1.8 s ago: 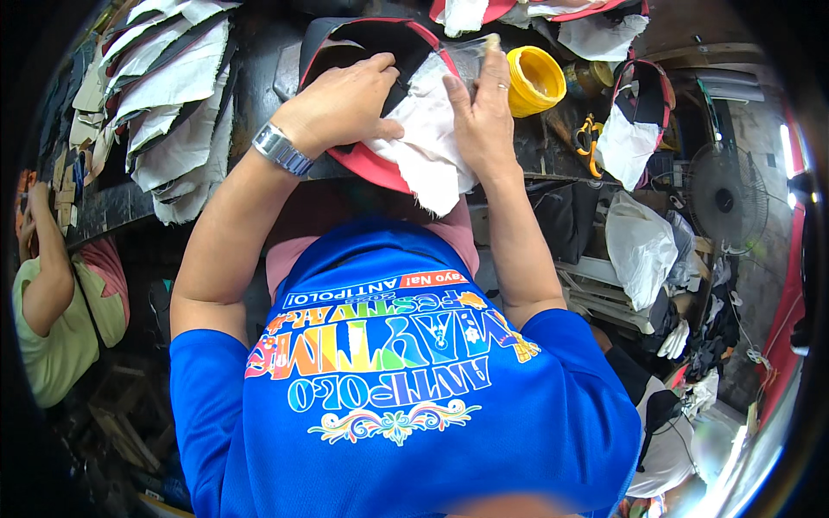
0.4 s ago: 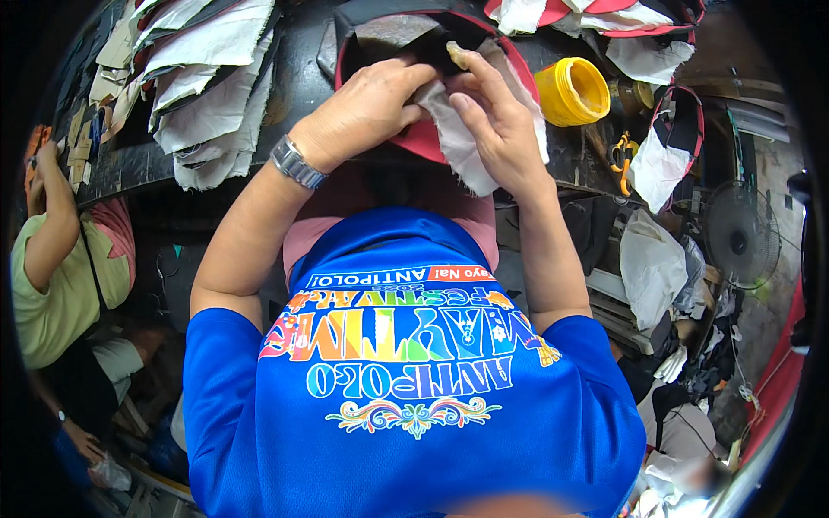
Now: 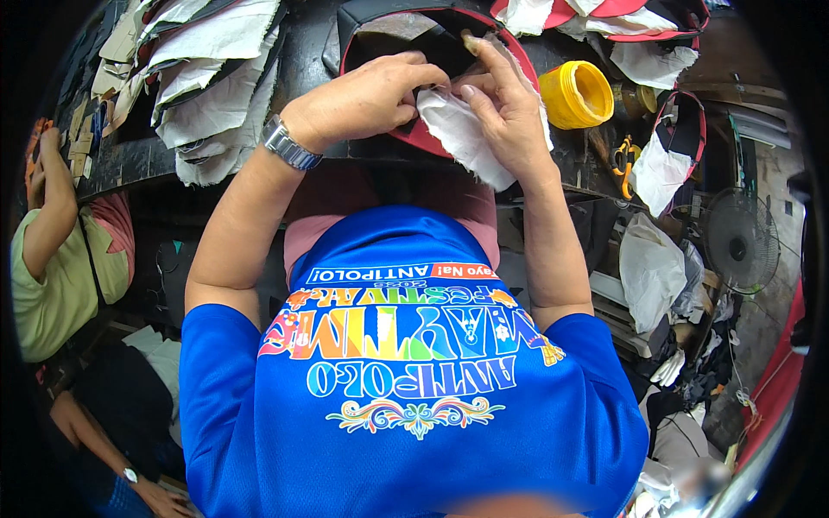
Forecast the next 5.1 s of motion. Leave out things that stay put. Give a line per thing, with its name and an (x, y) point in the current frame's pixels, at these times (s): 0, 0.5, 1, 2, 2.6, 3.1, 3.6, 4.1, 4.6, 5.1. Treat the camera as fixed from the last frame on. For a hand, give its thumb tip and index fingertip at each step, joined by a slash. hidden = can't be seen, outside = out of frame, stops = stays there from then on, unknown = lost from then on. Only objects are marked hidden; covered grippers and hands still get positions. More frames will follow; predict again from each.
red and black shoe upper with white lining: (440, 88) (442, 73) (435, 74) (436, 80) (458, 70) (491, 74) (701, 101) (682, 120) (682, 129) (686, 130)
left hand: (408, 103)/(448, 84) (416, 83)/(415, 75) (406, 117)/(407, 104) (380, 101)/(380, 65) (376, 96)/(378, 62) (336, 134)/(339, 90) (358, 124)/(360, 112) (369, 132)/(368, 119) (370, 133)/(369, 118) (375, 113)/(374, 98)
right hand: (463, 94)/(468, 44) (457, 96)/(450, 38) (442, 110)/(442, 57) (405, 148)/(395, 110) (436, 169)/(468, 91) (562, 112)/(616, 55) (683, 125)/(718, 143) (666, 146)/(702, 164) (679, 156)/(722, 188) outside

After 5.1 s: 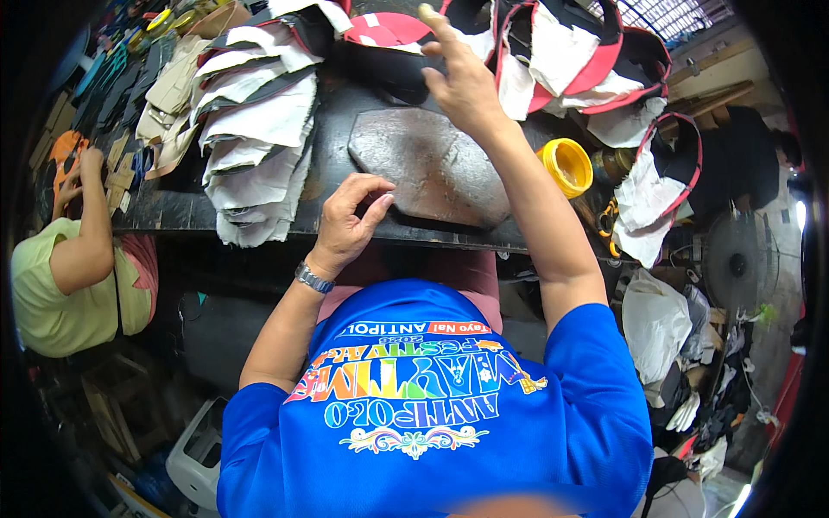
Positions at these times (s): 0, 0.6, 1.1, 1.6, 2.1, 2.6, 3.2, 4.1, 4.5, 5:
red and black shoe upper with white lining: (390, 52) (468, 132) (430, 173) (438, 175) (439, 174) (441, 196) (427, 194) (432, 193) stops
left hand: (390, 198)/(389, 185) (405, 263)/(402, 249) (424, 137)/(424, 114) (387, 168)/(391, 119) (435, 156)/(425, 148) (450, 207)/(451, 207) (434, 213)/(465, 179) (447, 194)/(483, 170) (437, 188)/(481, 165) (431, 219)/(480, 160)
right hand: (429, 71)/(429, 13) (533, 184)/(506, 125) (527, 178)/(530, 126) (474, 188)/(490, 133) (474, 174)/(506, 131) (485, 184)/(519, 131) (466, 208)/(513, 144) (559, 147)/(571, 165) (571, 181)/(578, 212) (480, 215)/(478, 176)

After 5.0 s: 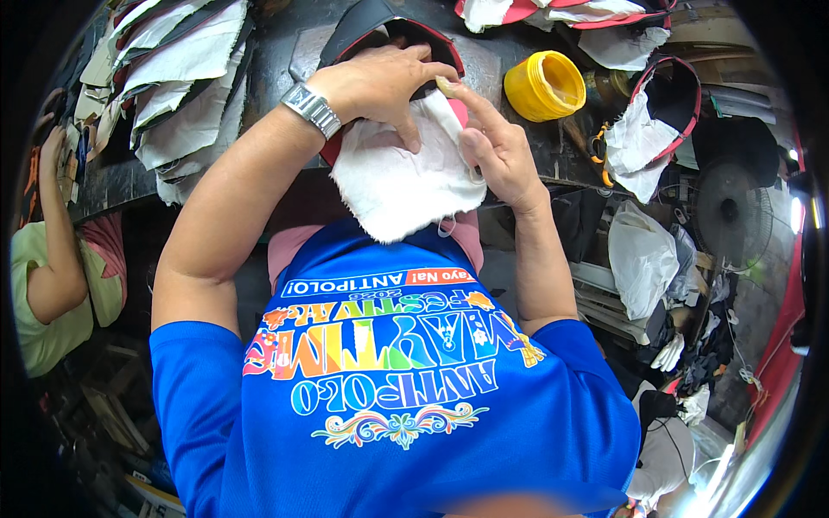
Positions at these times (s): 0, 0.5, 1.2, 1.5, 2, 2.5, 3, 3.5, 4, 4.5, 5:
red and black shoe upper with white lining: (399, 117) (398, 117) (394, 117) (393, 117) (389, 118) (390, 113) (387, 113) (405, 75) (424, 72) (430, 63) (425, 61)
left hand: (397, 142)/(452, 74) (399, 138)/(448, 71) (393, 131)/(419, 87) (391, 130)/(428, 63) (389, 132)/(431, 59) (385, 141)/(432, 64) (314, 109)/(284, 47) (349, 92)/(306, 53) (359, 102)/(379, 59) (407, 72)/(410, 59) (419, 98)/(407, 75)
right hand: (454, 133)/(450, 89) (436, 134)/(461, 83) (440, 124)/(455, 91) (435, 126)/(432, 99) (433, 125)/(433, 98) (481, 107)/(514, 70) (548, 57)/(557, 83) (550, 111)/(557, 138) (421, 124)/(434, 57) (413, 119)/(428, 48) (453, 73)/(479, 35)

